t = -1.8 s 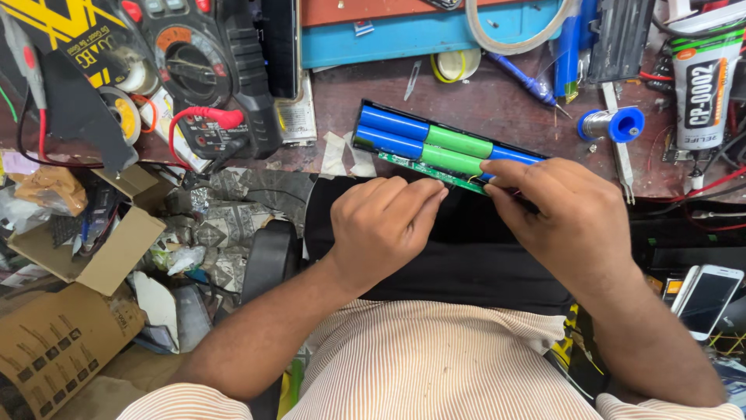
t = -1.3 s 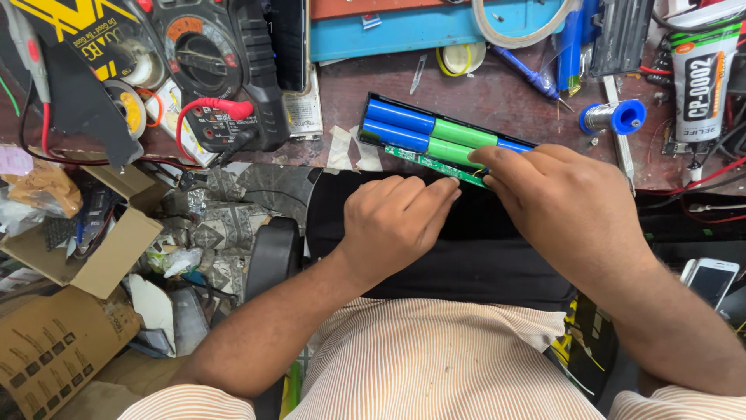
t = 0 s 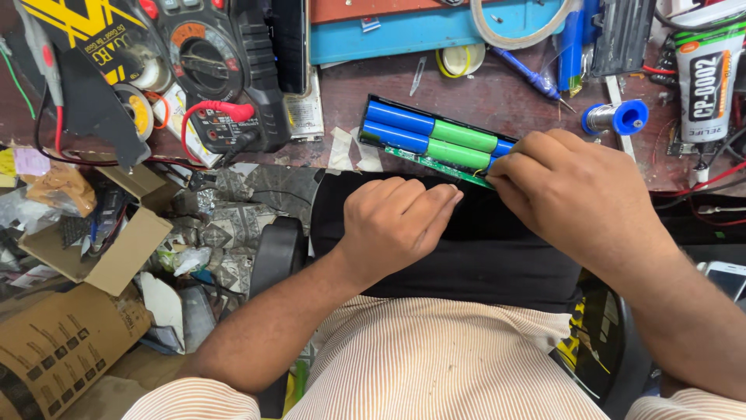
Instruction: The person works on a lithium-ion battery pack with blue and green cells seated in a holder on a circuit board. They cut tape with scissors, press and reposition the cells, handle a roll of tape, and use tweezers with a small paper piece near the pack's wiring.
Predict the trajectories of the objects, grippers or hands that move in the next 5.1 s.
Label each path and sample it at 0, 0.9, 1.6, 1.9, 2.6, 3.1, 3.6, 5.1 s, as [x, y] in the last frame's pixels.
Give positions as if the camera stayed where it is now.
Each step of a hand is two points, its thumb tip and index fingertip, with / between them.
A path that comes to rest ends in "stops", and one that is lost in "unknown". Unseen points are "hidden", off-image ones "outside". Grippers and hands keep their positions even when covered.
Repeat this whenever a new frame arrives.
left hand: [458, 195]/[446, 194] [458, 181]/[453, 165] [459, 177]/[450, 168] [460, 176]/[451, 167] [441, 180]/[438, 156] [442, 180]/[439, 153] [447, 178]/[441, 149] [393, 152]/[388, 147]
right hand: [495, 180]/[506, 172] [504, 180]/[515, 169] [547, 199]/[558, 195] [543, 192]/[552, 186] [518, 187]/[535, 196] [512, 189]/[519, 193] [521, 179]/[529, 186] [516, 173]/[524, 183]

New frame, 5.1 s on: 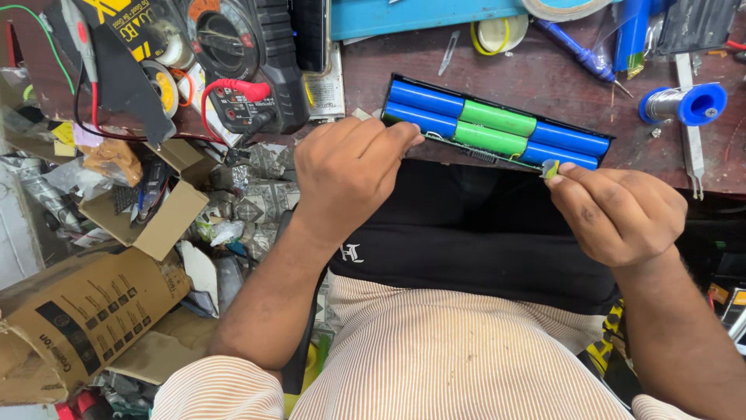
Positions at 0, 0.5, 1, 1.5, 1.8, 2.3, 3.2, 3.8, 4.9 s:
small yellow and white paper piece: [550, 169] [545, 176] [476, 172] [406, 168] [363, 165] [419, 169] hidden hidden hidden
left hand: [417, 137]/[411, 132] [415, 145]/[411, 133] [468, 169]/[474, 155] [430, 157]/[429, 144] [372, 172]/[394, 136] [416, 170]/[412, 155] [420, 158]/[434, 139] [442, 157]/[451, 135] [438, 149]/[444, 142]
right hand: [553, 165]/[561, 176] [550, 180]/[567, 186] [531, 180]/[545, 169] [526, 175]/[538, 163] [521, 185]/[535, 167] [513, 181]/[531, 168] stops

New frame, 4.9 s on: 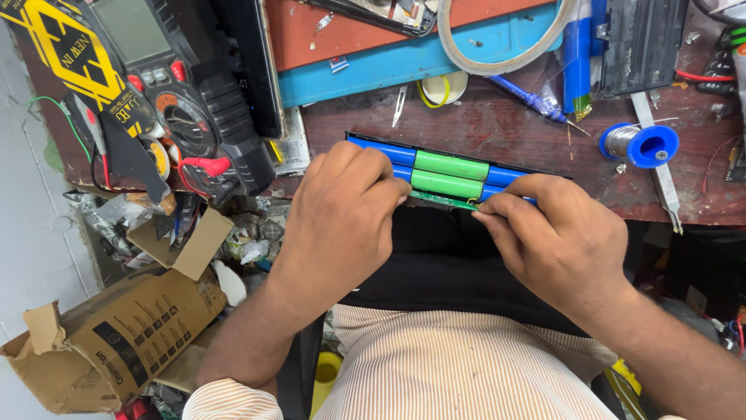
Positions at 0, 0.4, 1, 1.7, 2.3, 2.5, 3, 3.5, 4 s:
left hand: [396, 199]/[401, 193] [388, 203]/[395, 198] [395, 208]/[404, 189] [407, 197]/[400, 191] [414, 193]/[402, 190] [413, 196]/[404, 187] [407, 194]/[395, 191] [409, 191]/[403, 188] [410, 199]/[397, 190]
right hand: [480, 216]/[495, 205] [483, 213]/[495, 208] [486, 217]/[495, 211] [495, 222]/[507, 214] [510, 223]/[519, 214] stops

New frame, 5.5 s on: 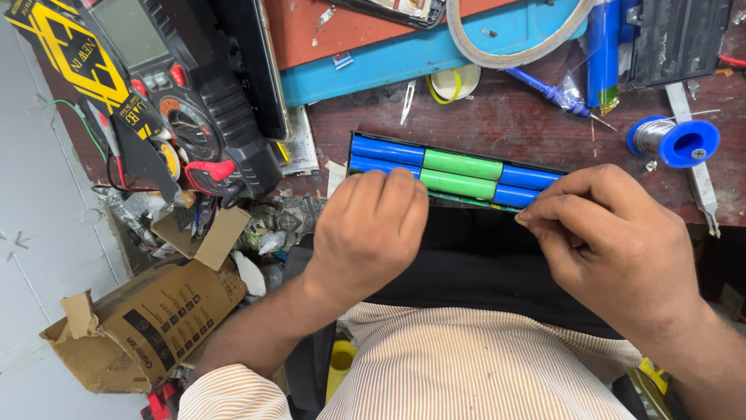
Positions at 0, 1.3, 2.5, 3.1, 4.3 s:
left hand: [408, 193]/[410, 186] [403, 192]/[399, 192] [398, 194]/[394, 178] [404, 206]/[408, 182] [408, 198]/[406, 194]
right hand: [531, 223]/[535, 217] [426, 209]/[431, 197] [426, 203]/[428, 195] [430, 203]/[433, 195] [552, 218]/[560, 216]

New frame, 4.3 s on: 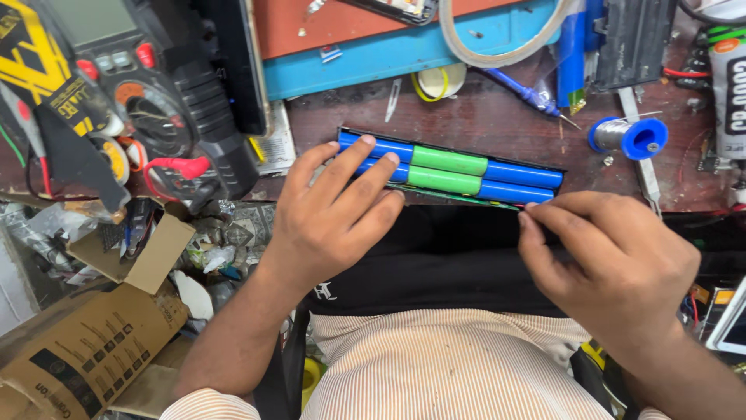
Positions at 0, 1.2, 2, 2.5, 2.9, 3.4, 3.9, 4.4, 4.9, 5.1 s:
narrow green circuit board: [445, 196] [454, 198] [463, 199] [466, 199] [464, 199] [462, 198] [464, 199] [466, 199] [454, 199] [457, 200]
left hand: [394, 196]/[392, 192] [443, 217]/[444, 202] [443, 215]/[449, 198] [444, 213]/[448, 198] [452, 218]/[464, 202] [447, 215]/[448, 208] [451, 216]/[462, 199] [451, 215]/[456, 204] [444, 213]/[443, 209] [444, 214]/[446, 205]
right hand: [529, 210]/[539, 207] [475, 211]/[481, 202] [482, 211]/[493, 202] [488, 213]/[499, 201] [492, 213]/[490, 205] [502, 209]/[515, 208] [491, 214]/[486, 206] [504, 215]/[512, 210] [467, 250]/[480, 253] [458, 259]/[466, 259]

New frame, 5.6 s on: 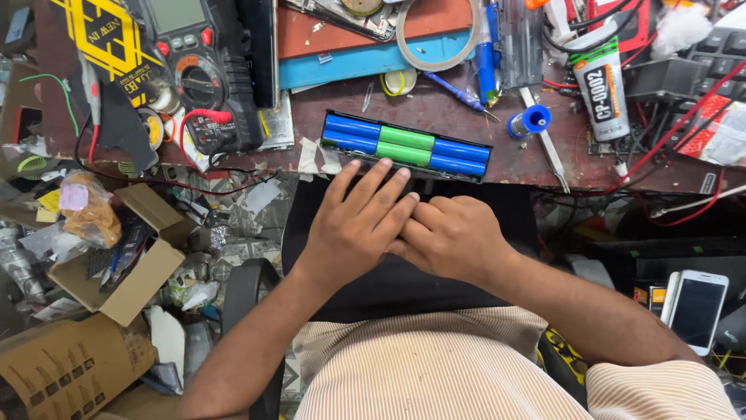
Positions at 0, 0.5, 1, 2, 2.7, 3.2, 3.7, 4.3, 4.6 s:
left hand: [404, 216]/[410, 191] [402, 226]/[424, 204] [421, 214]/[416, 204] [433, 196]/[442, 168] [440, 191]/[445, 171] [432, 223]/[424, 224] [322, 166]/[329, 166] [318, 185]/[326, 195] [385, 211]/[396, 217]
right hand: [388, 241]/[413, 231] [407, 235]/[416, 230] [427, 226]/[433, 204] [443, 200]/[457, 168] [446, 205]/[462, 173] [439, 223]/[446, 215] [413, 235]/[414, 231] [402, 251]/[404, 243] [399, 251]/[395, 233]

